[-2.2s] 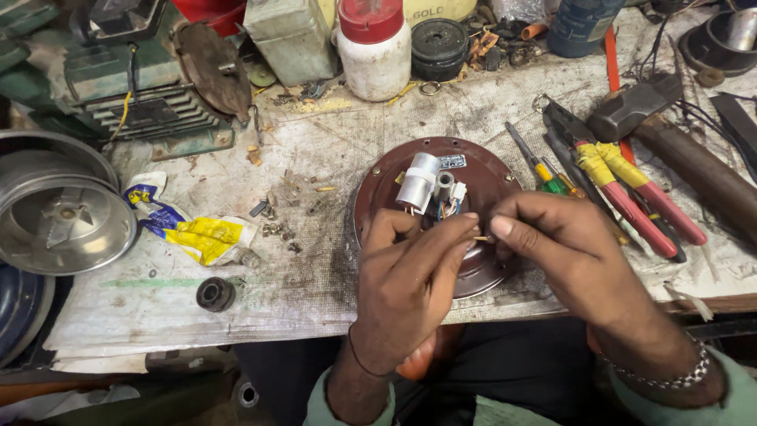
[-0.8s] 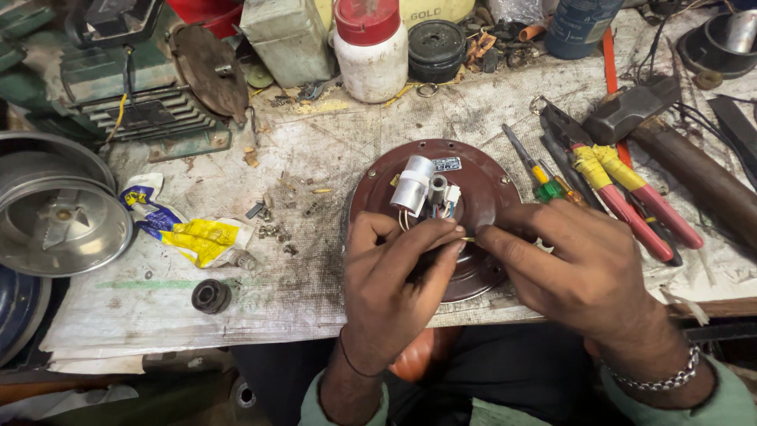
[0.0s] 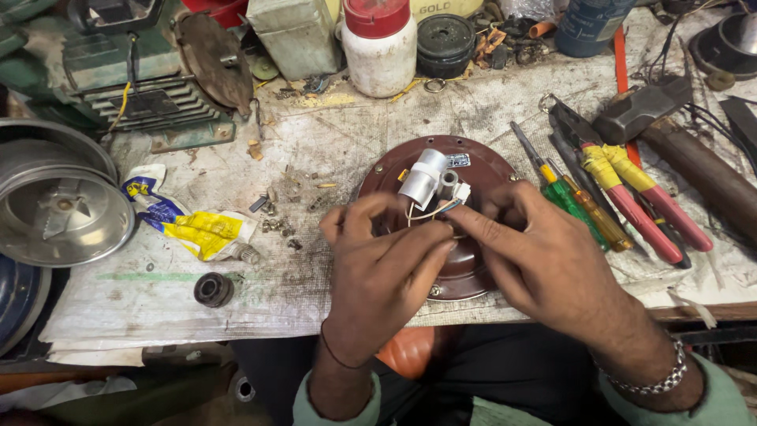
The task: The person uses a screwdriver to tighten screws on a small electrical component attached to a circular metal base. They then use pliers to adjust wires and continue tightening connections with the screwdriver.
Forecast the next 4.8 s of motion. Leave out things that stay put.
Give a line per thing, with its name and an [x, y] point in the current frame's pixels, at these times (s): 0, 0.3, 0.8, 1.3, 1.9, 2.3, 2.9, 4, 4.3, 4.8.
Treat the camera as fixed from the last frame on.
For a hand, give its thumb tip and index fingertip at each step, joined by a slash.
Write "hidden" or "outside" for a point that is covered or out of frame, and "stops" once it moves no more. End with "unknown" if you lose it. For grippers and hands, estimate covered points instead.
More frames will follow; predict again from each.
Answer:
amber-handled tester screwdriver: [589, 207] [589, 207] [589, 207] [569, 189] [580, 214] [614, 212] [528, 234] [523, 234] [512, 230] [491, 221]
left hand: [447, 247]/[444, 229] [447, 237]/[443, 221] [446, 245]/[447, 224] [435, 231]/[436, 215] [432, 227]/[432, 216] [432, 228]/[434, 215] [432, 227]/[433, 212] [445, 220]/[440, 211] stops
right hand: [487, 249]/[452, 210] [475, 238]/[477, 212] [476, 239]/[478, 221] [599, 210]/[591, 204] [579, 232]/[597, 222] [601, 227]/[589, 188] [524, 256]/[525, 217] [516, 253]/[516, 219] [512, 254]/[509, 220] [506, 257]/[507, 225]

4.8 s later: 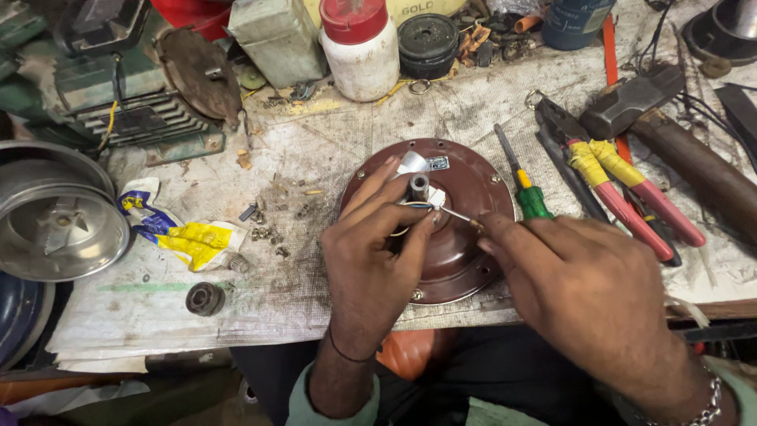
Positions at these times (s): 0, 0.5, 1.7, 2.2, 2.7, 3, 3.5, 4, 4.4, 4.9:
amber-handled tester screwdriver: [475, 224] [471, 230] [476, 230] [468, 223] [483, 231] [494, 233] [449, 303] [502, 257] [539, 248] [508, 282]
left hand: [435, 219]/[425, 211] [432, 220]/[424, 213] [432, 216]/[424, 211] [429, 220]/[421, 214] [428, 220]/[420, 211] [427, 227]/[425, 212] [413, 263]/[431, 244] [451, 254]/[451, 240] [454, 253]/[450, 239] [454, 252]/[448, 233]
right hand: [497, 258]/[495, 226] [490, 257]/[490, 224] [481, 249]/[480, 219] [478, 255]/[470, 223] [480, 251]/[474, 224] [491, 256]/[485, 218] [452, 305]/[438, 266] [487, 243]/[501, 242] [510, 219]/[496, 194] [483, 234]/[487, 211]

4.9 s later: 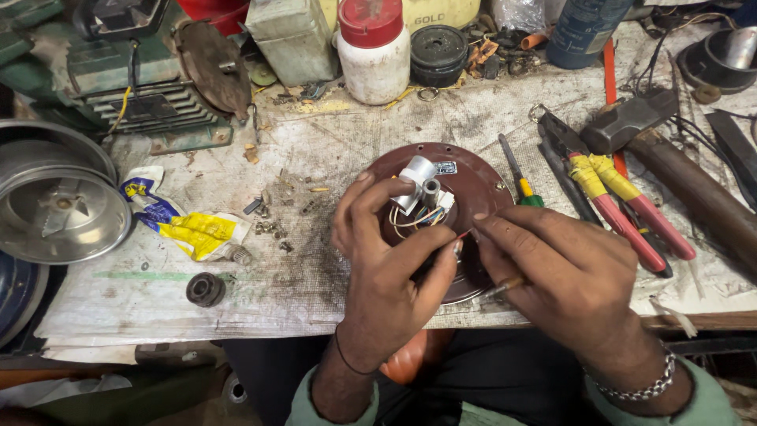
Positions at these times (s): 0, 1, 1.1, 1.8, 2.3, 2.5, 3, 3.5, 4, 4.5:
amber-handled tester screwdriver: [509, 284] [535, 243] [529, 247] [509, 268] [485, 271] [498, 260] [475, 264] [501, 246] [519, 245] [507, 246]
left hand: [453, 255]/[449, 236] [454, 261]/[450, 240] [456, 258]/[451, 240] [426, 269]/[429, 249] [431, 250]/[430, 228] [435, 242]/[431, 224] [430, 240]/[430, 218] [427, 241]/[431, 228] [425, 237]/[420, 225] [426, 236]/[424, 225]
right hand: [484, 238]/[489, 216] [470, 247]/[469, 233] [472, 246]/[468, 232] [468, 254]/[458, 234] [464, 263]/[444, 213] [466, 244]/[463, 214] [463, 243]/[460, 221] [455, 251]/[457, 237] [514, 268]/[516, 229] [497, 261]/[490, 226]

